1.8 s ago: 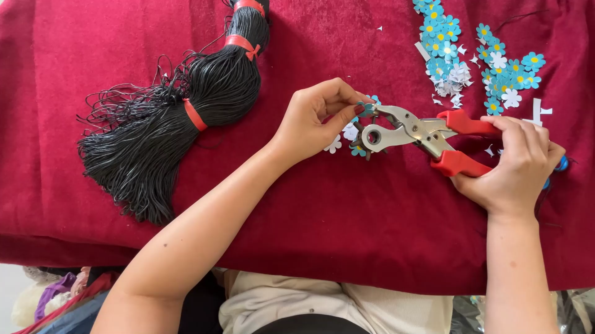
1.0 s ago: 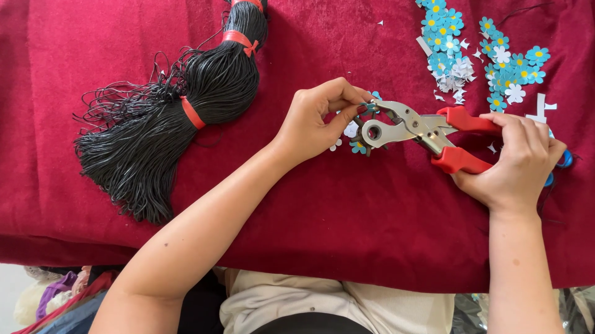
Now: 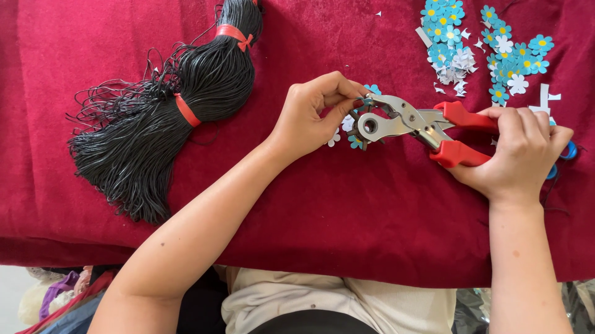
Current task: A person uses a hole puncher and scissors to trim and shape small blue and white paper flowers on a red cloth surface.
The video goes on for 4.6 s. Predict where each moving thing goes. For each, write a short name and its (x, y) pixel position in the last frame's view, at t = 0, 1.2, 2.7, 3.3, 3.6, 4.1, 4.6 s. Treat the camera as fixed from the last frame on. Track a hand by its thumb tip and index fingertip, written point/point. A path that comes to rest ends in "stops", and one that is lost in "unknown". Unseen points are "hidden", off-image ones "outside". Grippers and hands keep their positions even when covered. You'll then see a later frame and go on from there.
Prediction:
blue paper flower: hidden hidden (429, 5) (338, 58) (346, 69) (358, 93) (360, 98)
left hand: (354, 102)/(356, 102) (313, 48)/(336, 32) (417, 12)/(415, 17) (334, 60)/(332, 60) (342, 70)/(341, 69) (350, 93)/(356, 89) (346, 96)/(352, 94)
right hand: (434, 147)/(487, 124) (428, 148)/(481, 124) (431, 148)/(483, 130) (430, 146)/(478, 120) (430, 147)/(478, 108) stops

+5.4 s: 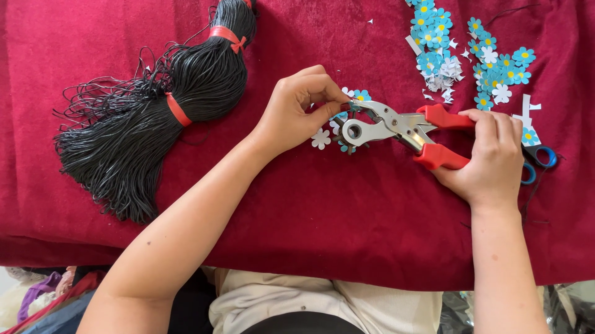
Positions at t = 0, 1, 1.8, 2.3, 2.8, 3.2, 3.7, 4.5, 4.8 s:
red-handled hole punch pliers: (413, 131) (413, 131) (400, 132) (402, 135) (404, 132) (404, 133) (404, 132) (408, 131) (409, 131)
blue paper flower: hidden hidden hidden hidden hidden hidden outside (335, 77) (326, 75)
left hand: (346, 105)/(346, 105) (345, 105)/(345, 103) (426, 41)/(432, 29) (406, 41)/(420, 34) (401, 30)/(415, 39) (412, 25)/(422, 35) outside (326, 77)/(335, 60) (323, 70)/(336, 53)
right hand: (419, 151)/(465, 116) (421, 152)/(469, 125) (413, 160)/(468, 133) (420, 155)/(471, 138) (420, 157)/(470, 137) (416, 154)/(473, 138) (413, 155)/(472, 139) (423, 154)/(466, 130) (423, 154)/(467, 130)

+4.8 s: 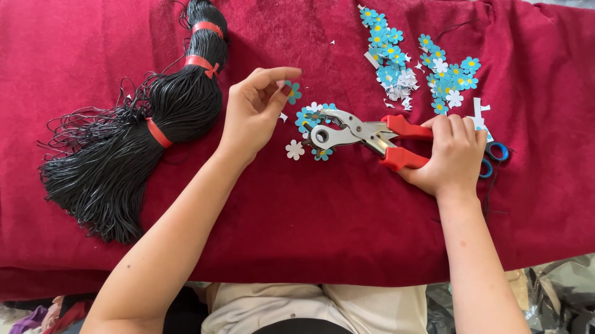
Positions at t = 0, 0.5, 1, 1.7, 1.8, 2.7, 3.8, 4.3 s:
blue paper flower: (291, 92) (302, 96) (306, 102) (302, 101) (300, 99) (303, 101) (304, 103) (311, 108)
left hand: (288, 88)/(297, 72) (299, 93)/(304, 82) (304, 100)/(305, 93) (302, 97)/(299, 100) (298, 98)/(300, 93) (303, 98)/(300, 99) (304, 99)/(301, 98) (309, 109)/(310, 108)
right hand: (390, 157)/(426, 132) (389, 156)/(427, 132) (385, 154)/(429, 135) (385, 155)/(428, 135) (386, 156)/(428, 134) (386, 153)/(428, 135) (389, 150)/(427, 127) (388, 150)/(425, 121)

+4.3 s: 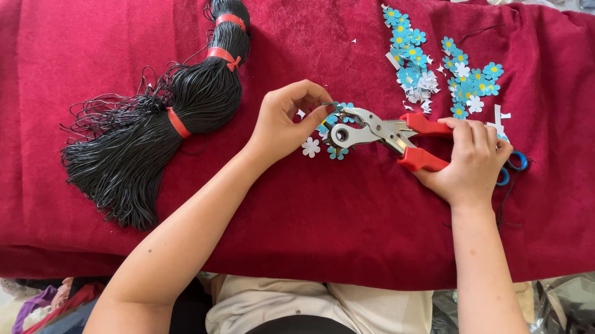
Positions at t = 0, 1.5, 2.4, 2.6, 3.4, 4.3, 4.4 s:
blue paper flower: hidden hidden hidden hidden (417, 34) (308, 84) (310, 86)
left hand: (330, 108)/(331, 106) (334, 115)/(330, 114) (378, 64)/(388, 56) (405, 68)/(418, 56) (402, 36)/(397, 47) (308, 85)/(311, 75) (310, 85)/(312, 79)
right hand: (404, 153)/(444, 125) (404, 156)/(446, 132) (401, 157)/(450, 141) (402, 164)/(449, 139) (399, 162)/(452, 144) (403, 156)/(448, 137) (403, 156)/(447, 131)

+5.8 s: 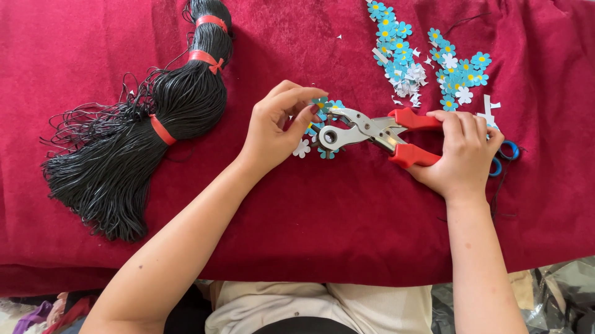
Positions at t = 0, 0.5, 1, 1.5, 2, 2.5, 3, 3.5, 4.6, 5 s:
blue paper flower: (319, 103) (324, 111) (325, 113) (326, 113) (323, 114) hidden hidden hidden hidden hidden
blue paper flower: hidden hidden hidden hidden hidden hidden hidden (391, 16) (323, 99) (324, 108)
left hand: (313, 107)/(325, 95) (311, 111)/(323, 108) (313, 113)/(325, 108) (314, 112)/(326, 108) (309, 110)/(327, 109) (365, 36)/(377, 29) (372, 34)/(379, 27) (376, 12)/(386, 14) (318, 99)/(316, 96) (318, 107)/(328, 100)
right hand: (395, 152)/(433, 120) (394, 152)/(433, 119) (393, 152)/(434, 120) (393, 152)/(436, 125) (393, 153)/(437, 131) (396, 155)/(440, 134) (399, 157)/(440, 133) (397, 160)/(441, 135) (395, 153)/(433, 119) (396, 154)/(433, 119)

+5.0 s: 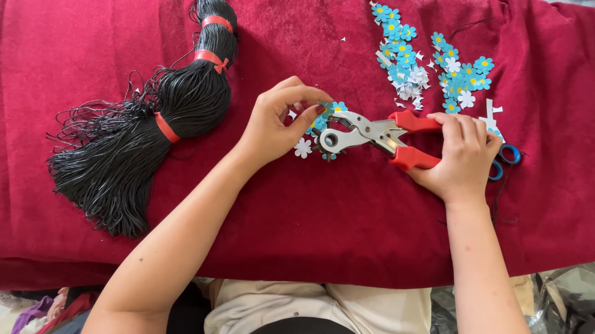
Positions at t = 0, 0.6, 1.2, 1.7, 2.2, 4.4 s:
left hand: (319, 106)/(329, 100) (312, 114)/(332, 112) (315, 116)/(332, 114) (314, 116)/(332, 113) (318, 108)/(330, 96) (389, 32)/(395, 33)
right hand: (396, 155)/(434, 121) (396, 155)/(434, 120) (396, 154)/(435, 121) (394, 155)/(437, 127) (395, 152)/(440, 132) (403, 163)/(428, 121)

